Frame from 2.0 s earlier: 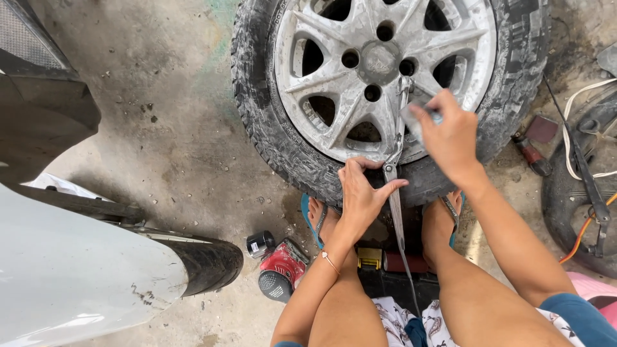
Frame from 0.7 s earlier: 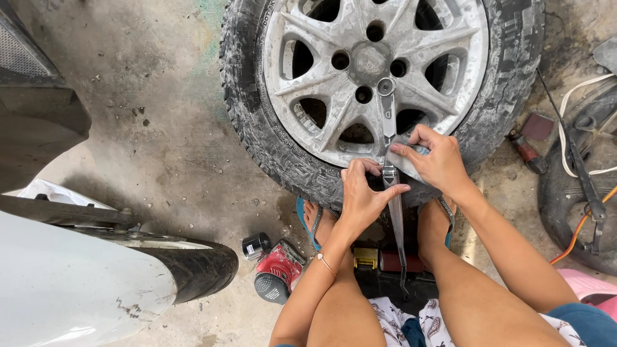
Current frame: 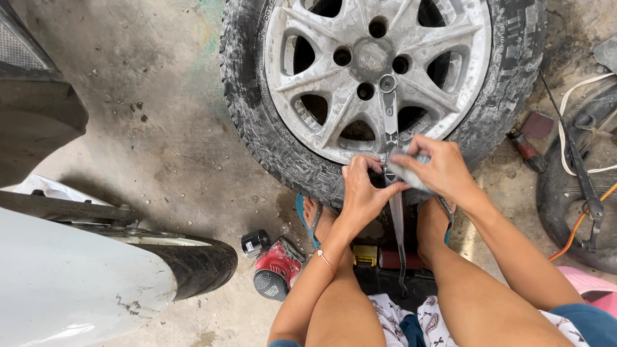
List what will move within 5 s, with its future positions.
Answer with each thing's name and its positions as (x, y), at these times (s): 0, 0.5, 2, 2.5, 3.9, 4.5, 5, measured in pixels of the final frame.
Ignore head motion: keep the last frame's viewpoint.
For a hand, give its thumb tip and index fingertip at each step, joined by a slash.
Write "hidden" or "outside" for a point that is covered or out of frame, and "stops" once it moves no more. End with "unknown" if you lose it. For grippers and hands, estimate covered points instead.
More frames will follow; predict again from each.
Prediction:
metal windshield wiper arm: (392, 175) (391, 176) (392, 174) (396, 173) (402, 176) (405, 175) (416, 177)
folded piece of sandpaper: (409, 172) (407, 173) (408, 142) (457, 157) (403, 170) (410, 181) (473, 179)
left hand: (407, 188)/(376, 174) (407, 187)/(376, 174) (408, 187)/(376, 174) (414, 183)/(381, 166) (424, 179)/(409, 178) (420, 184)/(409, 173) (429, 185)/(411, 173)
right hand: (391, 160)/(407, 168) (389, 164)/(406, 168) (396, 127)/(416, 133) (451, 130)/(454, 147) (397, 157)/(418, 163) (395, 167)/(419, 170) (467, 164)/(479, 171)

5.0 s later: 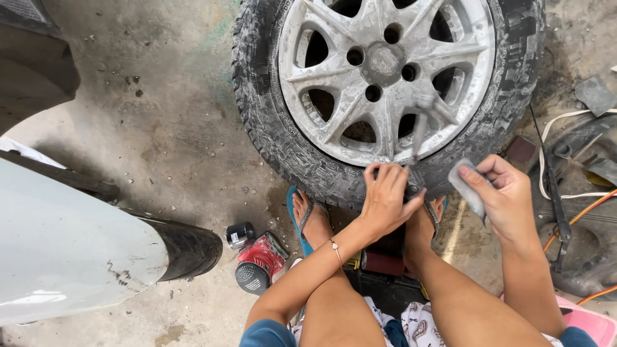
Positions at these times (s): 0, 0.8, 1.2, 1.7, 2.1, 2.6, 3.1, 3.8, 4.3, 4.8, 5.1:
folded piece of sandpaper: (467, 185) (422, 169) (433, 143) (422, 182) (424, 167) (421, 179) (421, 160) (417, 181) (420, 176) (421, 167) (422, 171)
left hand: (425, 188)/(409, 174) (422, 186)/(407, 168) (422, 190)/(405, 169) (419, 190)/(401, 187) (420, 189)/(401, 186) (419, 190)/(403, 186) (417, 189)/(399, 185) (420, 192)/(402, 184) (418, 190)/(401, 184) (420, 190)/(401, 180) (418, 187)/(402, 179)
right hand: (462, 171)/(473, 178) (414, 155)/(432, 158) (426, 130)/(448, 136) (413, 164)/(433, 176) (419, 150)/(439, 165) (415, 166)/(434, 177) (415, 152)/(433, 164) (409, 169)/(429, 177) (412, 161)/(429, 170) (414, 148)/(437, 167) (417, 151)/(440, 172)

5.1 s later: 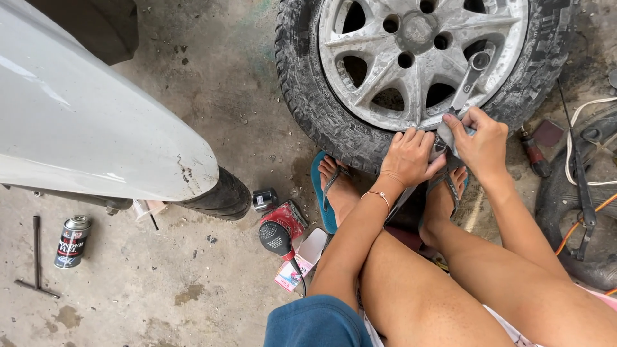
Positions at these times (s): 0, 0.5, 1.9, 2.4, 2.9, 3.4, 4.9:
right hand: (446, 115)/(467, 136) (442, 125)/(467, 146) (438, 126)/(457, 139) (434, 126)/(453, 140) (442, 110)/(458, 123) (447, 121)/(462, 130) (442, 126)/(460, 136)

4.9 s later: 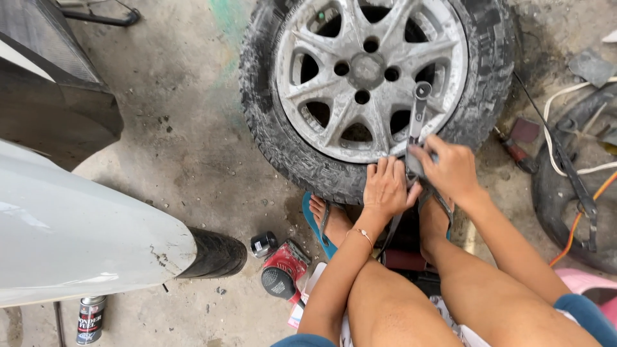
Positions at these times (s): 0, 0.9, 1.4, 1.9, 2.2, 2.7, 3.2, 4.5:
folded piece of sandpaper: (415, 162) (417, 160) (418, 176) (413, 159) (417, 155) (420, 169) (419, 169) (447, 158)
right hand: (409, 152)/(430, 158) (409, 148)/(429, 157) (407, 164)/(425, 166) (407, 141)/(426, 151) (411, 142)/(431, 152) (412, 155)/(433, 162) (412, 155)/(428, 164) (433, 135)/(445, 152)

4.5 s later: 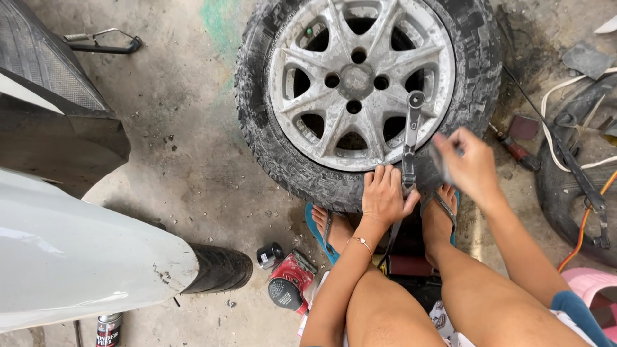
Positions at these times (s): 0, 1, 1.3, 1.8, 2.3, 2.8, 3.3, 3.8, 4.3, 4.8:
folded piece of sandpaper: (441, 162) (426, 162) (442, 154) (414, 180) (415, 173) (412, 167) (414, 171) (415, 184) (415, 176) (415, 167)
right hand: (425, 140)/(438, 156) (422, 147)/(445, 156) (440, 142)/(460, 149) (403, 176)/(414, 176) (402, 166)/(421, 169) (403, 159)/(424, 161) (404, 163)/(423, 171) (404, 173)/(426, 178) (404, 164)/(427, 169) (405, 156)/(426, 165)

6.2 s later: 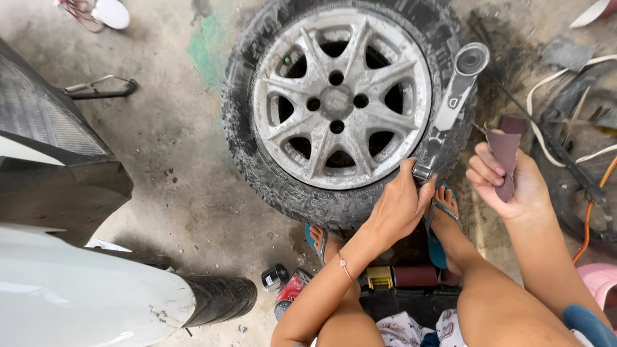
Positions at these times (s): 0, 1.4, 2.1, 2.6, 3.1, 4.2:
metal windshield wiper arm: (422, 170) (414, 159) (415, 161) (417, 159) (390, 165) (390, 167)
folded piece of sandpaper: (503, 159) (462, 153) (442, 154) (447, 146) (482, 154) (413, 156)
left hand: (433, 182)/(420, 164) (430, 166)/(408, 163) (426, 167)/(407, 165) (427, 168)/(407, 164) (401, 173)/(377, 175) (408, 179)/(377, 177)
right hand: (490, 149)/(509, 161) (467, 135)/(467, 144) (440, 137)/(456, 151) (439, 129)/(451, 139) (541, 129)/(459, 143) (410, 158)/(409, 151)

